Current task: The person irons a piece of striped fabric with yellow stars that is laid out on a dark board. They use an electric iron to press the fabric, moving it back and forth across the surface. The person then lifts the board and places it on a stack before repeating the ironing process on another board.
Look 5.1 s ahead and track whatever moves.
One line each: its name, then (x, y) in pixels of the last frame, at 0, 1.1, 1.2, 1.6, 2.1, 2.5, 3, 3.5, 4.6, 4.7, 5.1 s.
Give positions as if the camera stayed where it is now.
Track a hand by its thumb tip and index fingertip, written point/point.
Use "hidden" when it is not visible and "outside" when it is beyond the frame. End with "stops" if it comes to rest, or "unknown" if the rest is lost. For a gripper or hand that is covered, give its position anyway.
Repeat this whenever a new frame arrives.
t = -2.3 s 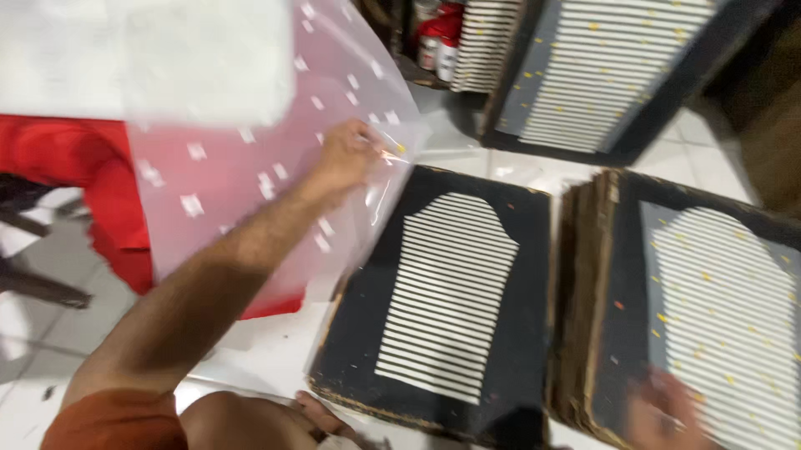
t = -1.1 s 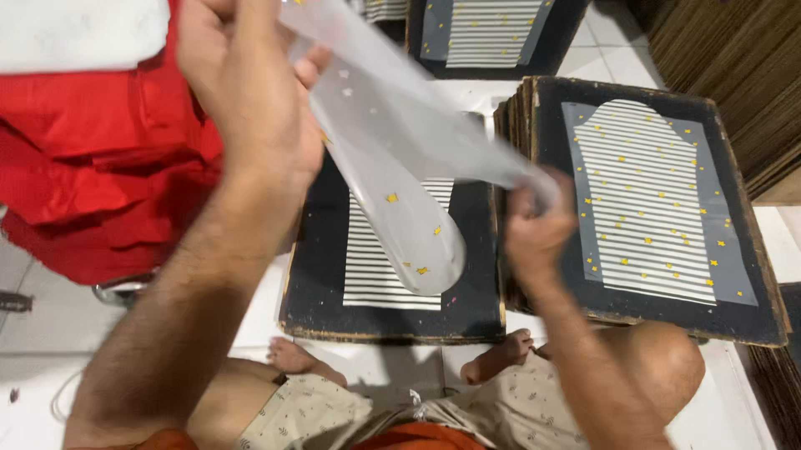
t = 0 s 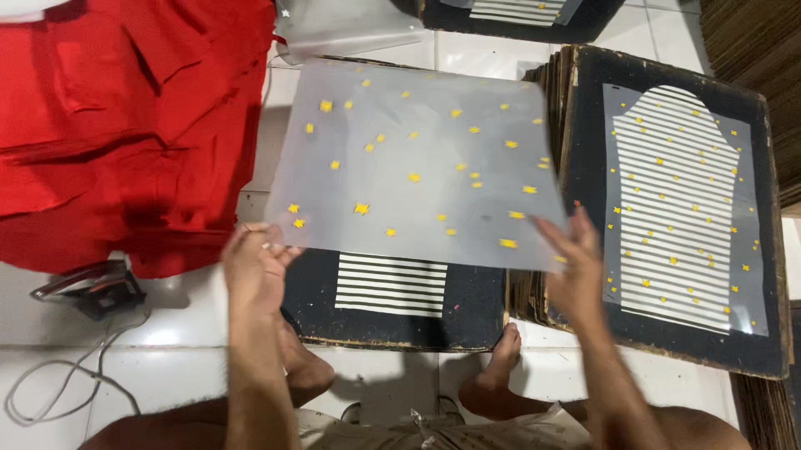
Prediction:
translucent transfer sheet with yellow stars: (413, 169) (402, 192) (402, 196) stops
left hand: (272, 240)/(266, 238) (317, 292)/(301, 279) (332, 297)/(319, 276) (337, 313)/(328, 287) (330, 325)/(326, 293) (325, 324)/(322, 293) (329, 313)/(324, 289) (338, 308)/(326, 286) (331, 313)/(325, 290) stops
right hand: (561, 279)/(536, 226) (468, 299)/(483, 273) (456, 307)/(471, 281) (456, 317)/(473, 291) (455, 325)/(468, 297) (454, 326)/(465, 296) (453, 327)/(463, 293) (455, 322)/(466, 292) stops

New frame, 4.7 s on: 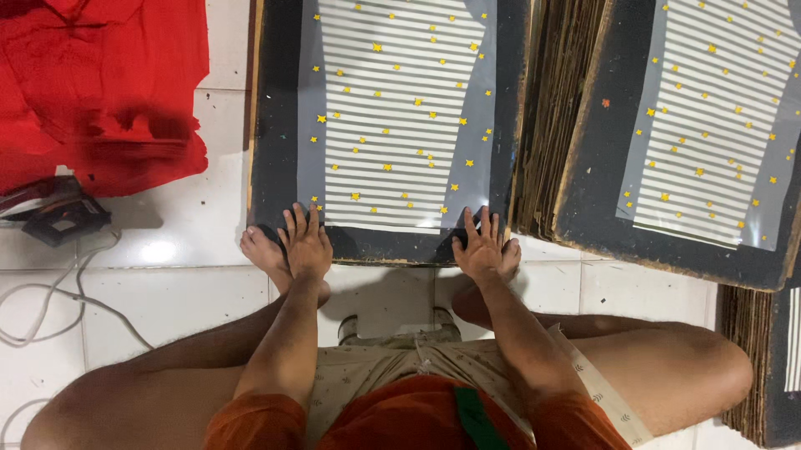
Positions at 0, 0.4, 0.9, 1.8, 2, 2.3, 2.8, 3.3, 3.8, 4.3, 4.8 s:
left hand: (322, 233)/(314, 208) (323, 234)/(315, 209) (324, 233)/(315, 208) (332, 229)/(317, 209) (338, 226)/(317, 208) (340, 227)/(318, 208) (339, 227)/(319, 206) (340, 227)/(319, 205) (332, 208)/(314, 206) (355, 70)/(337, 24) (343, 62)/(330, 39)

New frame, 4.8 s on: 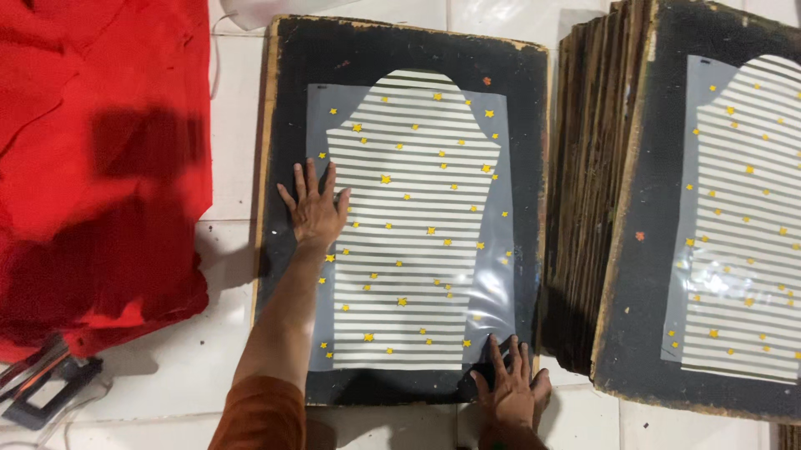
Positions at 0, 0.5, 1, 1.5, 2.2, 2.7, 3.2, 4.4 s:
left hand: (348, 195)/(333, 169) (348, 191)/(334, 164) (347, 194)/(328, 163) (316, 326)/(296, 307) (342, 374)/(326, 349) (332, 374)/(319, 348) stops
right hand: (475, 376)/(494, 342) (473, 370)/(498, 337) (474, 370)/(498, 337) (477, 369)/(500, 340) (471, 408)/(487, 366) (468, 405)/(486, 361) (469, 401)/(487, 362) (463, 401)/(481, 358)

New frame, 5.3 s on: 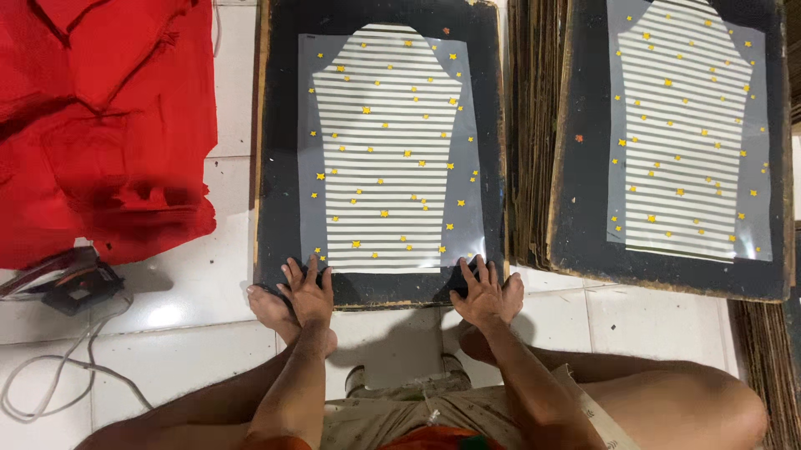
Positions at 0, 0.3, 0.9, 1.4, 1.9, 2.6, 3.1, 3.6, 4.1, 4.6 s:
electric iron: (68, 280) (68, 280) (68, 280) (68, 280) (68, 280) (91, 284) (133, 303) (348, 247) (356, 236) (356, 234)
left hand: (332, 271)/(314, 259) (329, 272)/(313, 259) (333, 271)/(316, 260) (333, 273)/(316, 262) (327, 278)/(318, 263) (92, 285)/(55, 317) (141, 310)/(153, 326) (313, 290)/(302, 294) (350, 301)/(328, 295) (347, 275)/(287, 267)
right hand: (452, 294)/(465, 265) (453, 295)/(465, 264) (452, 290)/(466, 262) (448, 300)/(461, 263) (456, 293)/(466, 263) (478, 272)/(485, 256) (323, 300)/(308, 277) (358, 281)/(364, 250) (354, 237)/(354, 218) (350, 234)/(356, 223)

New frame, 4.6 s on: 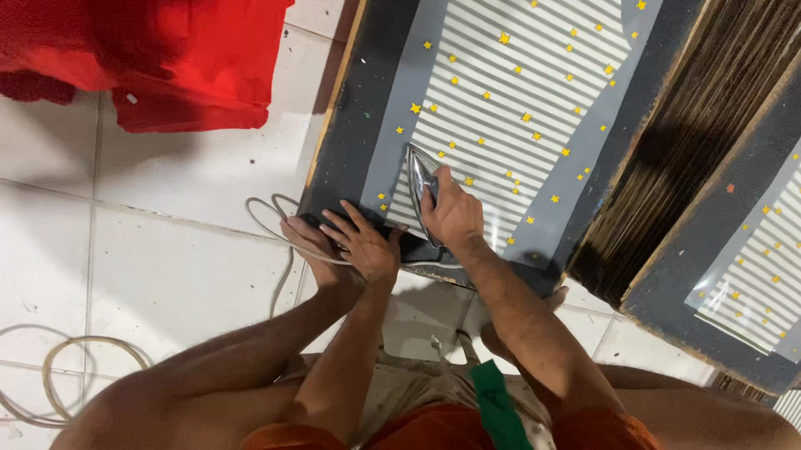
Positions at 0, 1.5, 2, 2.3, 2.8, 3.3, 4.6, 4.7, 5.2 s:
electric iron: (428, 194) (427, 193) (426, 192) (425, 193) (426, 189) (454, 182) (460, 179) (460, 179) (469, 192)
left hand: (402, 236)/(341, 207) (403, 227)/(389, 189) (400, 227)/(388, 190) (402, 224)/(377, 188) (396, 215)/(348, 179) stops
right hand: (427, 198)/(436, 185) (425, 197)/(436, 186) (426, 198)/(436, 185) (426, 198)/(437, 185) (425, 197)/(435, 183) (442, 197)/(449, 186) (455, 180)/(468, 162) (454, 183)/(470, 159) (461, 198)/(474, 169)

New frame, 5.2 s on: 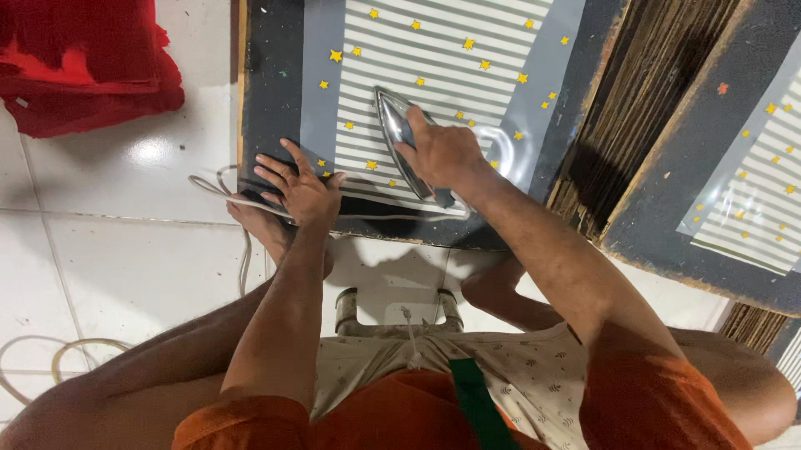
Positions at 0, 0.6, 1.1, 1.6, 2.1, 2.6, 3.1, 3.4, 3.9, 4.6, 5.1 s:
electric iron: (411, 140) (458, 159) (454, 157) (449, 153) (447, 152) (449, 154) (457, 102) stops
left hand: (343, 179)/(282, 146) (344, 185)/(286, 148) (338, 180)/(276, 145) (390, 152)/(370, 115) (390, 152)/(369, 115) (391, 152)/(370, 114) (390, 153)/(369, 114) (389, 154)/(362, 113) (380, 153)/(369, 119) (377, 148)/(369, 117) (303, 146)/(278, 120)
right hand: (401, 149)/(412, 113) (427, 168)/(442, 158) (425, 169)/(435, 150) (425, 169)/(438, 157) (424, 169)/(439, 153) (428, 166)/(439, 150) (436, 115)/(446, 98) (432, 114)/(448, 101) (433, 113)/(453, 101) (433, 118)/(451, 97) (435, 117)/(454, 105)

